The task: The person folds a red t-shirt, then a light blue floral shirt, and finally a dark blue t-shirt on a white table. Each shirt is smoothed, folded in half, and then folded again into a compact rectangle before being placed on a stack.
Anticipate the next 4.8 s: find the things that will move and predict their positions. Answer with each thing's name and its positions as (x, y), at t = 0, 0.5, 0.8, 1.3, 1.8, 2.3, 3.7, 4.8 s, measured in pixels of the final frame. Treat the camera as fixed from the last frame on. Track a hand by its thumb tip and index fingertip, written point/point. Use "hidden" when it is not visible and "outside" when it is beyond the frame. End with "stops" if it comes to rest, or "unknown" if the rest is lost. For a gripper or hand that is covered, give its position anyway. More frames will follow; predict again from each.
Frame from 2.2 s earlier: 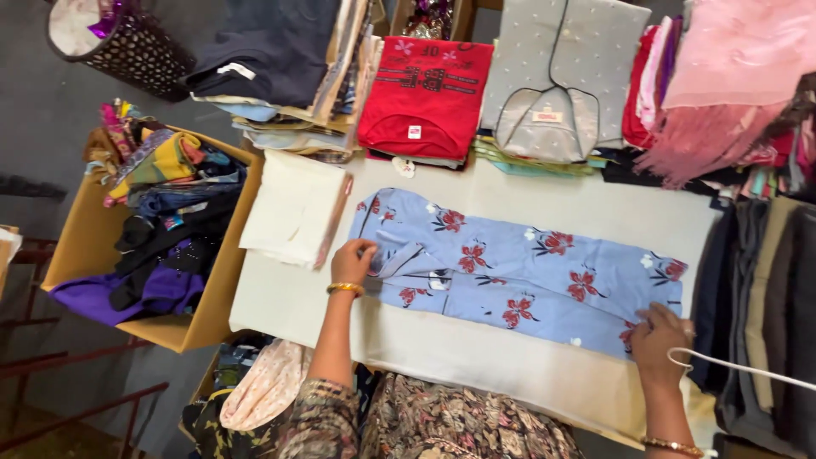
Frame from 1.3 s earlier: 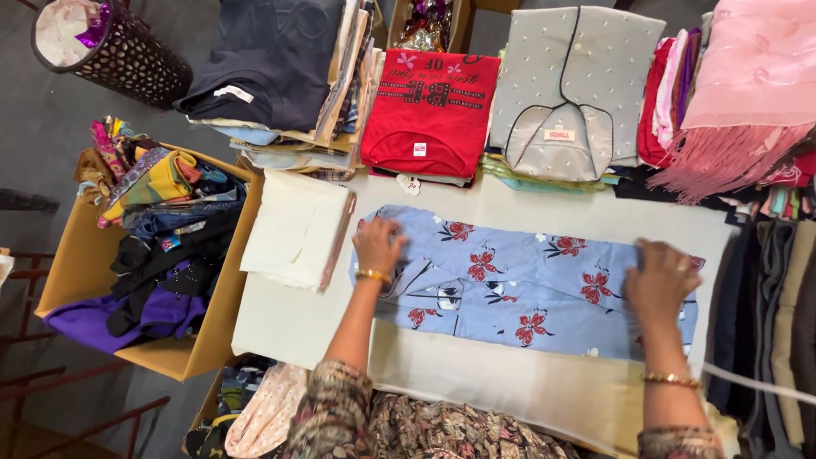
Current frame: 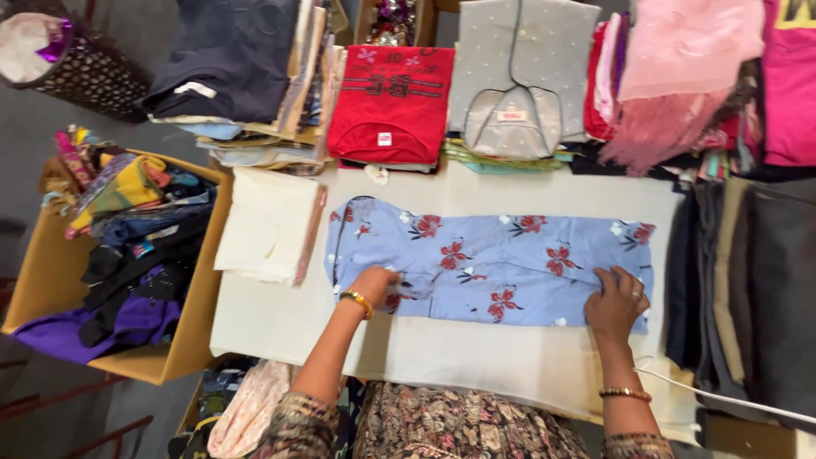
light blue floral shirt: (491, 268) (498, 269) (488, 265) (490, 266) (490, 263) (502, 266) (488, 267) (444, 263)
left hand: (388, 298)/(395, 285) (371, 213)/(358, 205) (375, 215)/(358, 185) (369, 205)/(365, 195) (437, 241)/(432, 210) (394, 258)/(390, 239) (437, 258)/(430, 229) (488, 254)/(510, 258)
right hand: (598, 295)/(596, 273) (647, 238)/(653, 229) (622, 231)/(646, 216) (637, 222)/(648, 214) (524, 258)/(533, 231) (580, 264)/(604, 238) (606, 274)/(630, 262) (528, 280)/(537, 251)

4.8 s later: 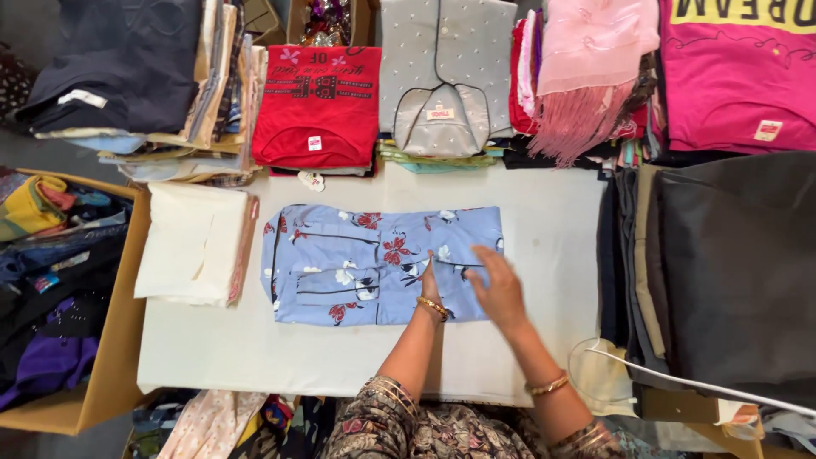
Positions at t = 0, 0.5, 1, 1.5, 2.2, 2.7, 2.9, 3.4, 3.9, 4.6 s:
light blue floral shirt: (385, 265) (386, 269) (385, 267) (386, 269) (348, 275) (359, 268) (358, 264) (345, 262) (370, 244) (442, 277)
left hand: (431, 252)/(453, 254) (391, 251)/(423, 245) (409, 263)/(406, 258) (424, 269)/(429, 255) (345, 282)/(348, 268) (385, 314)/(363, 301) (368, 310)/(356, 302) (304, 294)/(291, 293) (319, 280)/(308, 272) (378, 303)/(384, 301)
right hand: (464, 276)/(470, 246) (429, 280)/(434, 251) (440, 265)/(437, 259) (457, 277)/(459, 262) (385, 281)/(381, 259) (339, 241)/(325, 220) (337, 226)/(337, 215) (304, 211)/(303, 201) (428, 214)/(432, 205) (513, 316)/(509, 307)

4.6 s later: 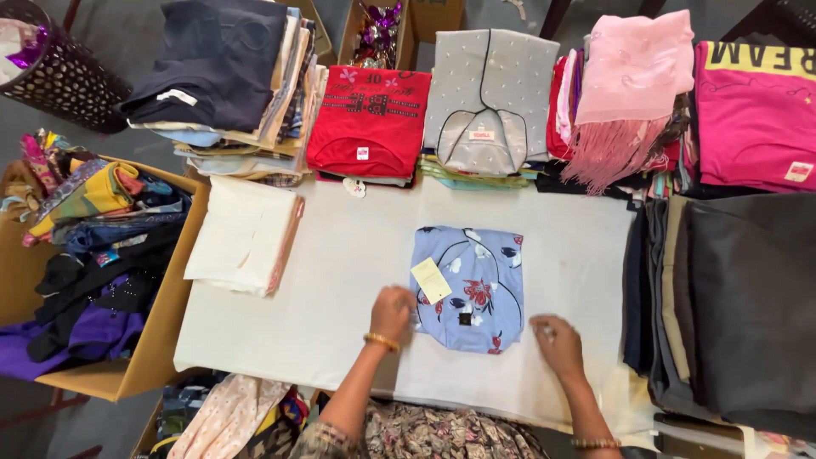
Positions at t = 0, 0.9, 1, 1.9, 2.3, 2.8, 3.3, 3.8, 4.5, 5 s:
left hand: (405, 306)/(411, 304) (430, 233)/(425, 208) (429, 229)/(419, 206) (418, 318)/(416, 292) (418, 328)/(417, 300) (408, 339)/(414, 311) (413, 265)/(409, 250) (426, 241)/(414, 220) (421, 307)/(410, 273) (450, 275)/(454, 253)
right hand: (535, 332)/(531, 323) (518, 234)/(523, 218) (517, 242)/(526, 227) (517, 336)/(530, 315) (519, 338)/(530, 316) (528, 342)/(542, 321) (531, 273)/(541, 260) (517, 257)/(531, 241) (524, 314)/(537, 295) (477, 284)/(487, 257)

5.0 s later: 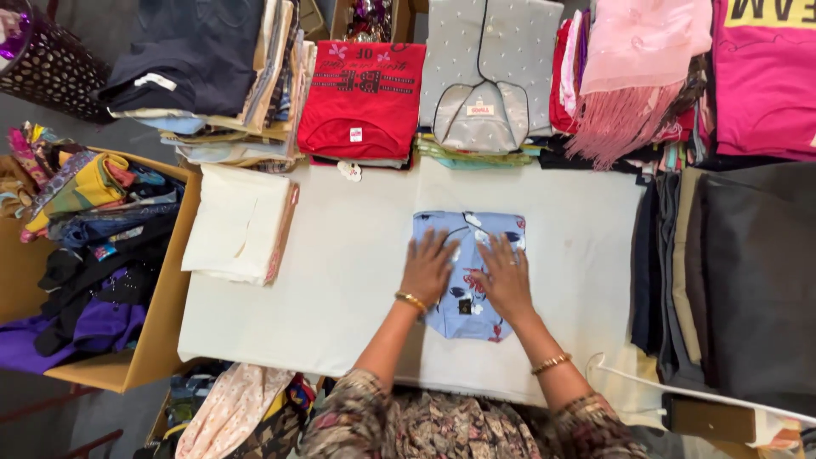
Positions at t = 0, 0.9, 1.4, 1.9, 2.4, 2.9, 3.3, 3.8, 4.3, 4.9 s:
light blue floral shirt: (468, 273) (469, 268) (470, 273) (472, 278) (470, 273) (472, 273) (478, 291) (509, 95) (488, 94) (490, 108)
left hand: (446, 261)/(449, 239) (460, 260)/(456, 228) (412, 310)/(423, 284) (449, 256)/(465, 253) (430, 300)/(400, 271) (435, 287)/(428, 270) (442, 301)/(446, 271) (457, 116)/(457, 82) (439, 131)/(425, 94) (492, 78)/(493, 48)
right hand: (474, 270)/(483, 242) (488, 260)/(504, 229) (506, 335)/(518, 304) (507, 335)/(519, 306) (511, 305)/(535, 283) (508, 294)/(511, 273) (518, 300)/(510, 268) (559, 122)/(564, 83) (541, 123)/(554, 93) (490, 86)/(507, 48)

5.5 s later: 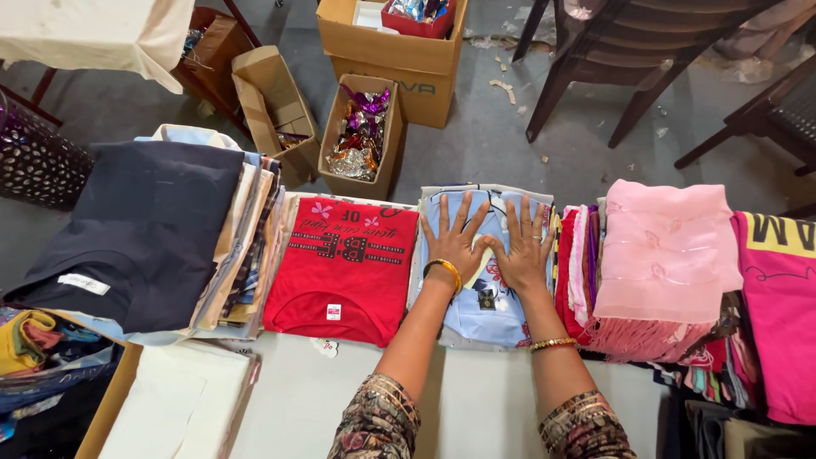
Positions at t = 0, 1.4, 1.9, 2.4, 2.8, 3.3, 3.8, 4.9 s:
navy t-shirt with blue lettering: hidden hidden hidden outside outside (115, 452) (101, 447) (439, 458)
left hand: (491, 237)/(487, 203) outside outside outside (109, 451)/outside (119, 456)/outside (93, 456)/(68, 444) outside
right hand: (485, 238)/(508, 201) outside/(525, 432) outside/(499, 443) outside/(489, 458) outside/(487, 458) outside/(483, 456) outside outside/(487, 458)

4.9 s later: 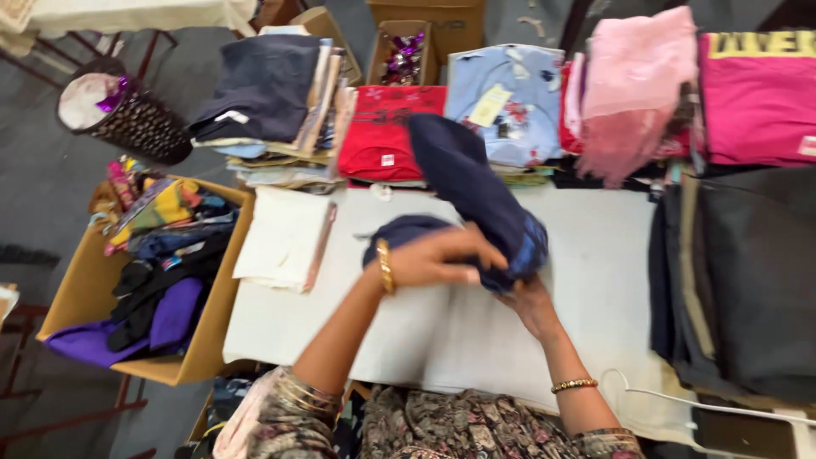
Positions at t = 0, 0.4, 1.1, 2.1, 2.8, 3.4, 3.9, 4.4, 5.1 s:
navy t-shirt with blue lettering: (474, 210) (538, 266) (516, 210) (495, 272) (475, 269) (491, 320) (482, 282) (474, 272) (481, 284)
left hand: (473, 279)/(493, 262) (489, 265)/(491, 251) (517, 120)/(518, 107) (419, 263)/(409, 242) (351, 274)/(361, 266) (277, 262)/(282, 234) (357, 181)/(350, 179) (461, 266)/(464, 244) (425, 231)/(416, 204)
right hand: (515, 287)/(514, 262) (572, 282)/(575, 264) (567, 262)/(567, 253) (535, 297)/(542, 274) (594, 325)/(592, 303) (766, 319)/(772, 313) (616, 220)/(627, 213) (471, 278)/(472, 255) (539, 226)/(551, 198)

